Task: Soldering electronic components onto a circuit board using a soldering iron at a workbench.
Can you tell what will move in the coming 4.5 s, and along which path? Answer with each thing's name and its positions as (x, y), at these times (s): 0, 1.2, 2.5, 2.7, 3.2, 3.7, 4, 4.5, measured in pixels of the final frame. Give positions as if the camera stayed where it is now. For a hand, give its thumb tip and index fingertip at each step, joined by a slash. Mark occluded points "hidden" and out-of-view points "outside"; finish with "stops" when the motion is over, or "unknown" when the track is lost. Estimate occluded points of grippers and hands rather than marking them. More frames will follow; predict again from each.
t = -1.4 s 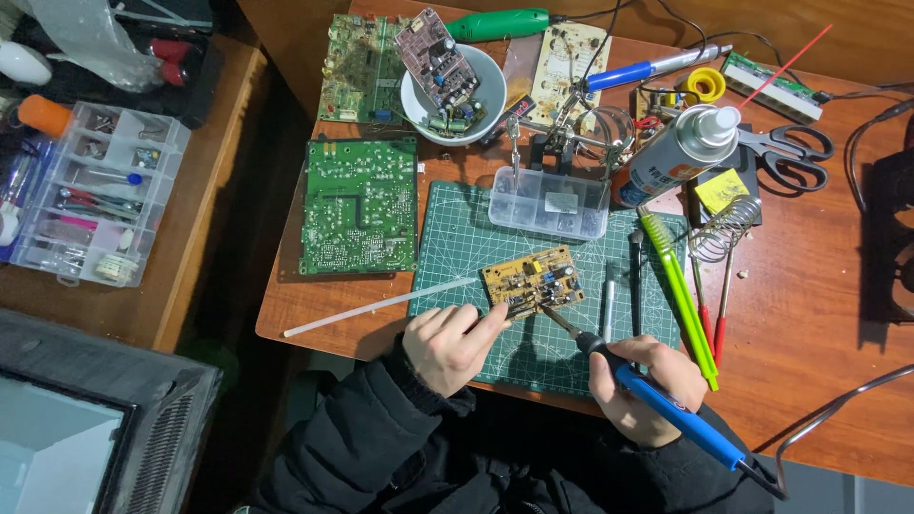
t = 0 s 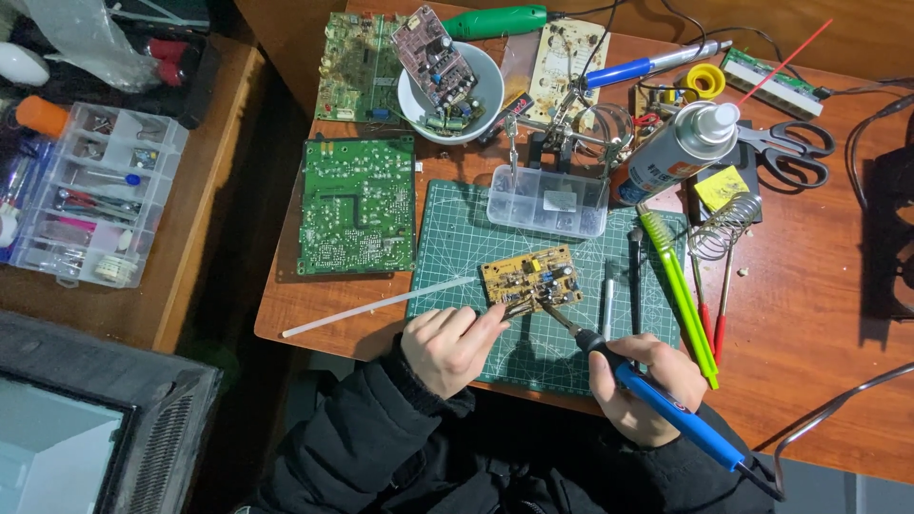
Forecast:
black tweezers: (514, 311) (510, 309) (483, 309) (469, 291) (475, 277) (483, 267) (489, 265) (491, 267)
left hand: (505, 322)/(503, 306) (500, 319)/(499, 302) (479, 301)/(482, 285) (453, 294)/(491, 278) (510, 314)/(491, 266) (517, 324)/(496, 261) (513, 322)/(497, 269) (512, 322)/(497, 271)

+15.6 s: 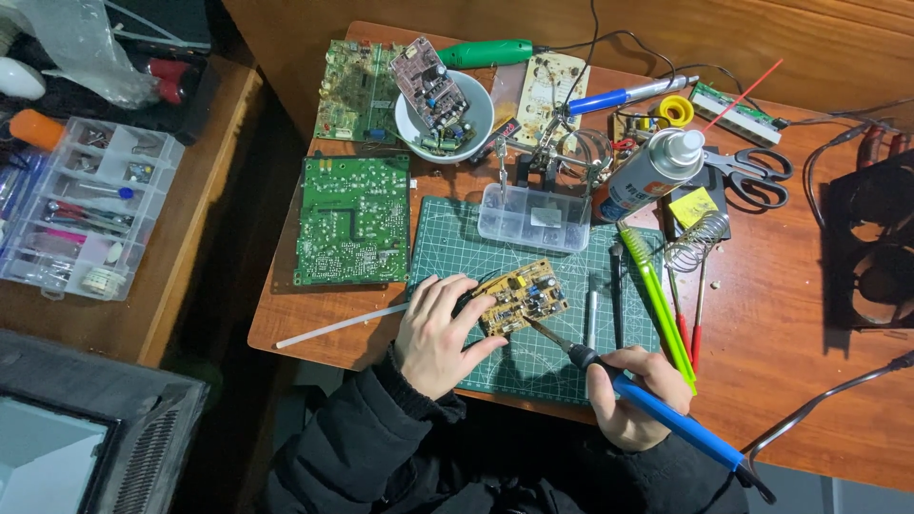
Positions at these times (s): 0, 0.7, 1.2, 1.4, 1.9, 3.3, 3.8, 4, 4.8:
blue-handled soldering iron with black collar: (644, 401) (650, 404) (661, 409) (655, 407) (645, 403) stops
right hand: (593, 366)/(606, 362) (597, 367)/(610, 363) (614, 366)/(627, 361) (604, 368)/(620, 358) (594, 368)/(606, 355) (600, 368)/(616, 352) (600, 364)/(610, 364) stops

